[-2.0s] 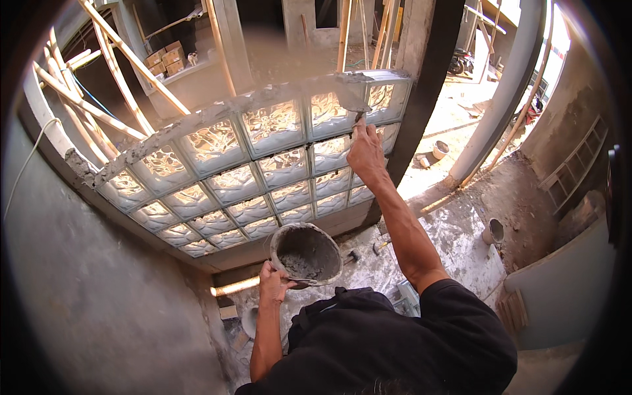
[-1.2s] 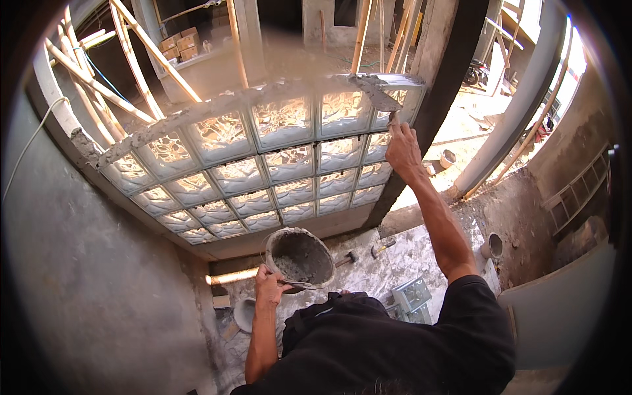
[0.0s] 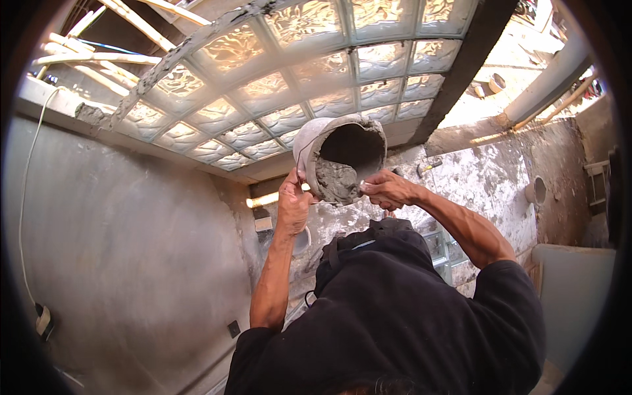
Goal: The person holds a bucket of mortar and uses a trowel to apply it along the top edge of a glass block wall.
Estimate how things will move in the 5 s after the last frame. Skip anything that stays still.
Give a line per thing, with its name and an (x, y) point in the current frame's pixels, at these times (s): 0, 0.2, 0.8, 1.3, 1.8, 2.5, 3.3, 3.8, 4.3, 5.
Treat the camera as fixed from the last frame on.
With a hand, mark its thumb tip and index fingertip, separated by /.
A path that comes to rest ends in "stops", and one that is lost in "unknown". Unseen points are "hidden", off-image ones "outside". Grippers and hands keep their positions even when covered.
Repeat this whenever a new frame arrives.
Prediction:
grey mortar bucket: (340, 159) (332, 138) (354, 126) (358, 135) (349, 148) (357, 155) (347, 163) (334, 149) (324, 143) (317, 139)
pointed trowel with wooden handle: (346, 185) (344, 168) (386, 122) outside (434, 4) (420, 2) (374, 34) (373, 131) (339, 166) (322, 154)
left hand: (312, 195)/(310, 177) (302, 181)/(296, 164) (327, 157)/(322, 144) (325, 158)/(323, 147) (324, 173)/(318, 166) (330, 176)/(323, 168) (325, 181)/(317, 175) (309, 182)/(303, 168) (289, 186)/(289, 146) (277, 177)/(279, 156)
right hand: (364, 188)/(377, 198) (376, 180)/(374, 191) (412, 131)/(412, 157) (448, 20)/(448, 16) (436, 40)/(443, 17) (422, 44)/(434, 19) (407, 34)/(389, 49) (401, 156)/(400, 142) (345, 176)/(350, 177) (341, 173)/(343, 162)

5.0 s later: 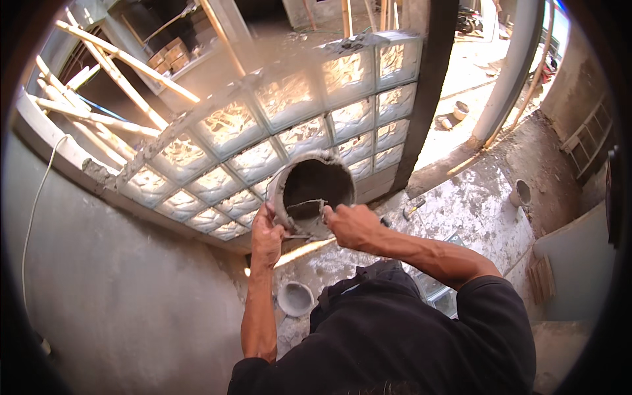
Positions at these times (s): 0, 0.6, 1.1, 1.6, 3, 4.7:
grey mortar bucket: (312, 193) (324, 197) (329, 197) (355, 187) (366, 165) (363, 178)
pointed trowel with wooden handle: (318, 205) (354, 179) (360, 183) (381, 175) (389, 161) (397, 167)
left hand: (281, 230)/(281, 211) (298, 230)/(298, 209) (307, 233)/(304, 212) (336, 219)/(334, 199) (340, 188)/(335, 177) (336, 205)/(331, 191)
right hand: (337, 219)/(337, 210) (358, 205)/(362, 200) (366, 198)/(368, 193) (388, 190)/(388, 182) (413, 167)/(411, 188) (414, 183)/(416, 179)

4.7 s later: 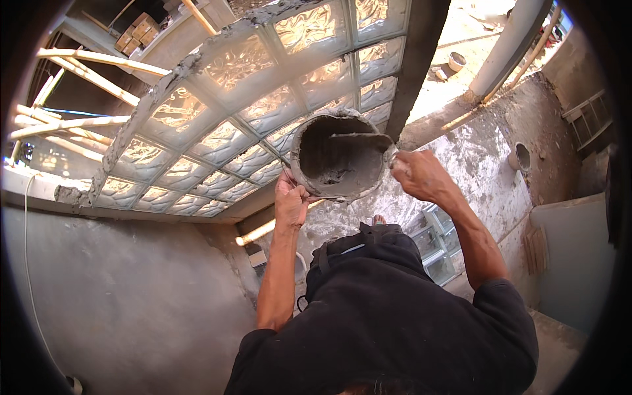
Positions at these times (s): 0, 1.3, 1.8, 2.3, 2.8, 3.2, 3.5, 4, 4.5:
grey mortar bucket: (338, 155) (340, 140) (334, 123) (347, 117) (348, 135) (338, 150) (338, 155) (353, 152) (347, 155)
pointed trowel with wooden handle: (378, 144) (371, 154) (345, 161) (372, 135) (421, 5) outside outside (406, 23) (384, 123)
left hand: (307, 189)/(300, 174) (300, 179)/(304, 156) (299, 169)/(292, 143) (313, 157)/(305, 139) (316, 166)/(309, 151) (308, 178)/(303, 165) (310, 182)/(305, 171) (323, 175)/(317, 163) (322, 180)/(315, 169)
right hand: (398, 166)/(402, 158) (373, 154)/(384, 156) (379, 157)/(378, 183) (404, 145)/(399, 167) (430, 40)/(417, 38) (407, 22)/(420, 3) (408, 37)/(421, 12) (412, 66)/(419, 44) (421, 143)/(410, 155)

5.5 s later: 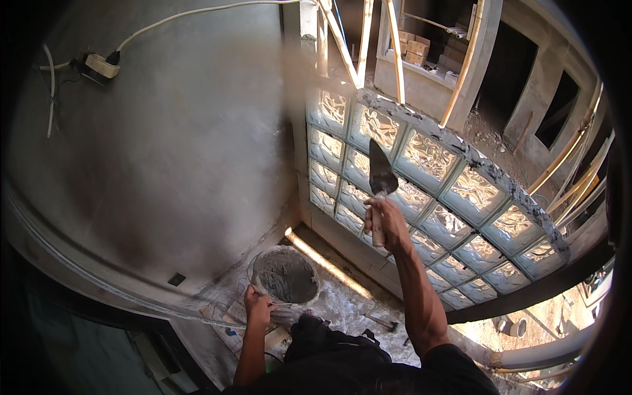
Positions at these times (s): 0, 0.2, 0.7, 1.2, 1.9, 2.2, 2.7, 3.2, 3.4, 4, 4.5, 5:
grey mortar bucket: (284, 276) (254, 285) (230, 292) (245, 282) (257, 271) (271, 267) (279, 267) (306, 281) (313, 281) (326, 277) (330, 282) (340, 285)
pointed trowel with wooden handle: (381, 180) (332, 104) (317, 90) (358, 120) (431, 149) (476, 186) (470, 166) (530, 227) (539, 255) (539, 232) (560, 267) (556, 271)
left hand: (267, 299)/(262, 289) (240, 307)/(234, 294) (217, 313)/(211, 304) (227, 304)/(221, 295) (234, 288)/(229, 280) (244, 279)/(242, 267) (252, 280)/(251, 268) (277, 293)/(278, 278) (282, 290)/(282, 278) (298, 284)/(299, 270) (303, 289)/(305, 276) (310, 290)/(314, 277)
right hand: (373, 200)/(367, 204) (319, 121)/(318, 125) (310, 94)/(309, 95) (339, 127)/(338, 130) (439, 149)/(432, 153) (474, 193)/(462, 193) (475, 170)/(467, 176) (540, 239)/(529, 242) (548, 266)/(537, 269) (545, 236)/(539, 250) (565, 278)/(557, 287) (560, 279)/(552, 290)

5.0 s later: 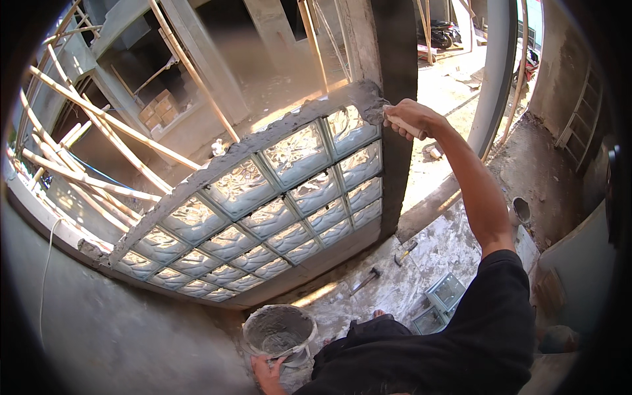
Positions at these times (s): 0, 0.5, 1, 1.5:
grey mortar bucket: (278, 333) (283, 328) (278, 295) (289, 291)
pointed trowel with wooden handle: (374, 111) (399, 157) (315, 283) (308, 265)
left hand: (270, 359)/(261, 350) (275, 353)/(267, 343) (265, 327)/(257, 318) (264, 318)/(262, 303)
right hand: (388, 108)/(394, 124) (420, 155)/(408, 173) (342, 299)/(342, 287) (317, 291)/(318, 288)

